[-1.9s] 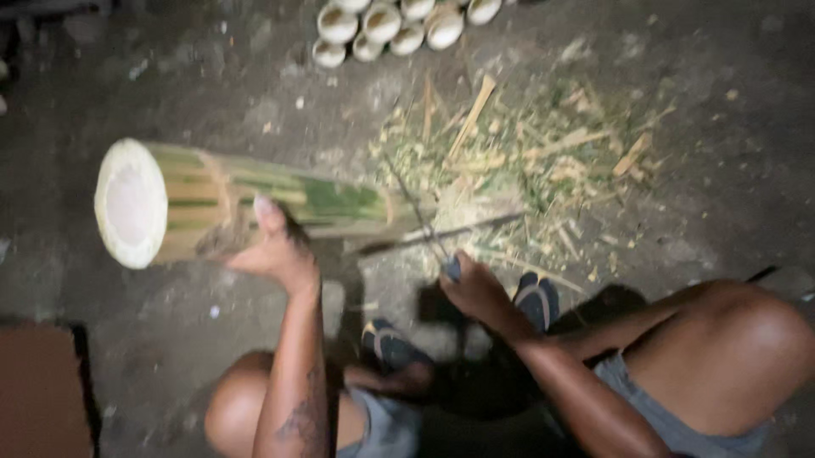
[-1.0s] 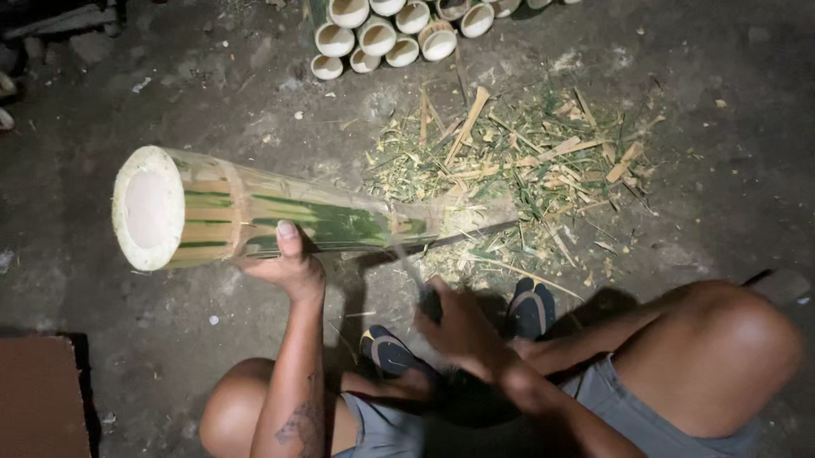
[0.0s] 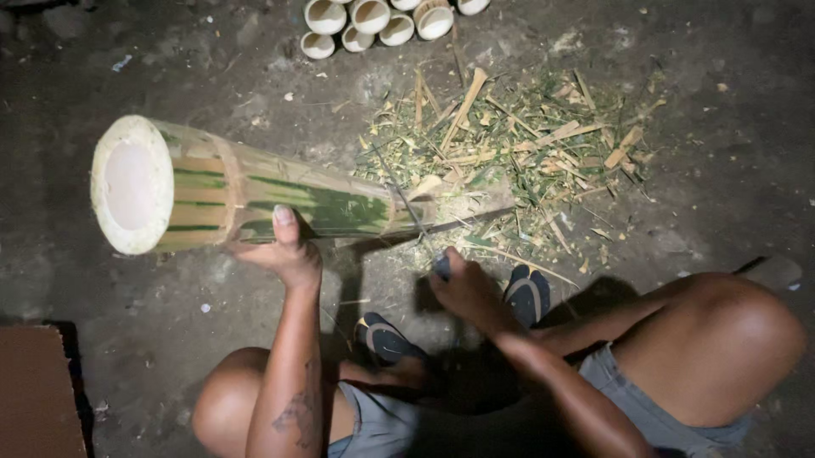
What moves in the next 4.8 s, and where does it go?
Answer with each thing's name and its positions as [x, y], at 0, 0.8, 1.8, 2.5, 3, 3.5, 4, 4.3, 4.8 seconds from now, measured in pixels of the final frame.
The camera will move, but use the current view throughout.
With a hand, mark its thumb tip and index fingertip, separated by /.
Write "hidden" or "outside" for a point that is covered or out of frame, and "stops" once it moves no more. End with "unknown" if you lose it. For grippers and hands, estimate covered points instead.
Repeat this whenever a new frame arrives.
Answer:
thick shaved green bamboo tube: [261, 197] [272, 204] [259, 203] [252, 192] [245, 185] [230, 172] [237, 178] [241, 166] [248, 160]
machete with dark handle: [411, 214] [409, 234] [414, 235] [434, 230] [435, 222] [420, 231] [429, 214] [432, 207] [430, 225]
left hand: [286, 215]/[220, 210] [303, 222]/[231, 219] [289, 226]/[225, 217] [281, 211]/[229, 208] [282, 190]/[213, 195] [269, 173]/[194, 193] [265, 166]/[185, 218] [272, 165]/[183, 208] [287, 160]/[237, 155]
right hand: [425, 279]/[433, 274] [419, 295]/[431, 285] [418, 277]/[429, 269] [442, 278]/[455, 261] [436, 271]/[450, 266] [440, 271]/[452, 266] [441, 265]/[451, 260] [436, 276]/[445, 271] [433, 273]/[444, 267]

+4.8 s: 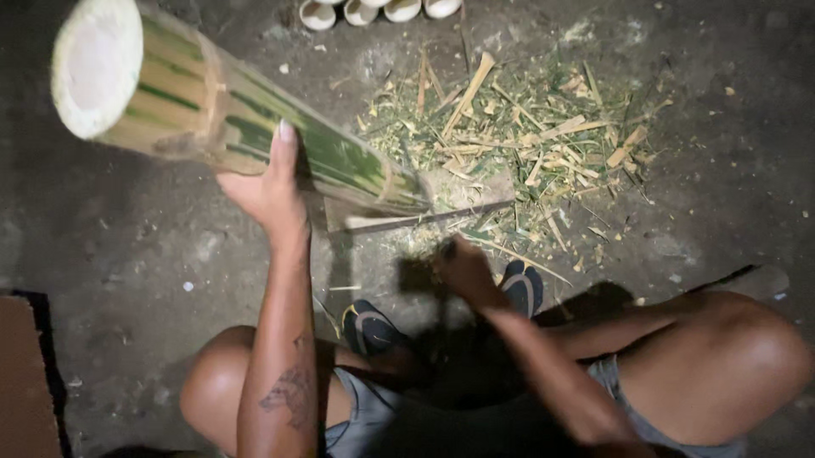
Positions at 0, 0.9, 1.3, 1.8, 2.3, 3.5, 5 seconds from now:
thick shaved green bamboo tube: [248, 127] [181, 157] [178, 168] [222, 114] [269, 83] [744, 261] outside
machete with dark handle: [433, 210] [422, 215] [484, 193] [447, 227] [533, 170] outside outside
wooden club: [745, 284] [745, 284] [745, 284] [745, 284] [745, 284] [745, 284] outside
left hand: [291, 129]/[236, 122] [220, 129]/[131, 154] [227, 151]/[132, 178] [290, 128]/[155, 139] [327, 107]/[206, 86] [540, 163]/[542, 169] outside
right hand: [434, 260]/[445, 254] [434, 285]/[440, 274] [488, 244]/[493, 241] [456, 270]/[461, 271] [501, 214]/[514, 209] outside outside

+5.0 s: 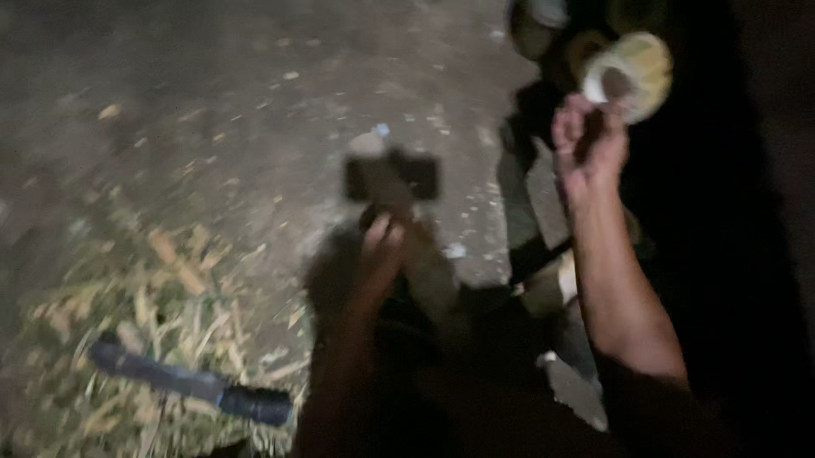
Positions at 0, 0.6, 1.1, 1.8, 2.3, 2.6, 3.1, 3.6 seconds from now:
thick shaved green bamboo tube: [629, 79] [475, 94] [475, 94] hidden hidden hidden hidden hidden
machete with dark handle: [189, 382] [189, 382] [189, 382] [254, 443] outside stops
wooden club: [414, 242] [407, 175] [482, 165] outside hidden hidden hidden hidden
left hand: [399, 217]/[398, 214] [366, 229]/[370, 219] [465, 221]/[448, 206] [240, 416]/[245, 413] outside outside outside outside
right hand: [638, 81]/[589, 80] [403, 212]/[432, 176] [478, 222]/[481, 181] [356, 451]/[353, 437] outside outside outside outside

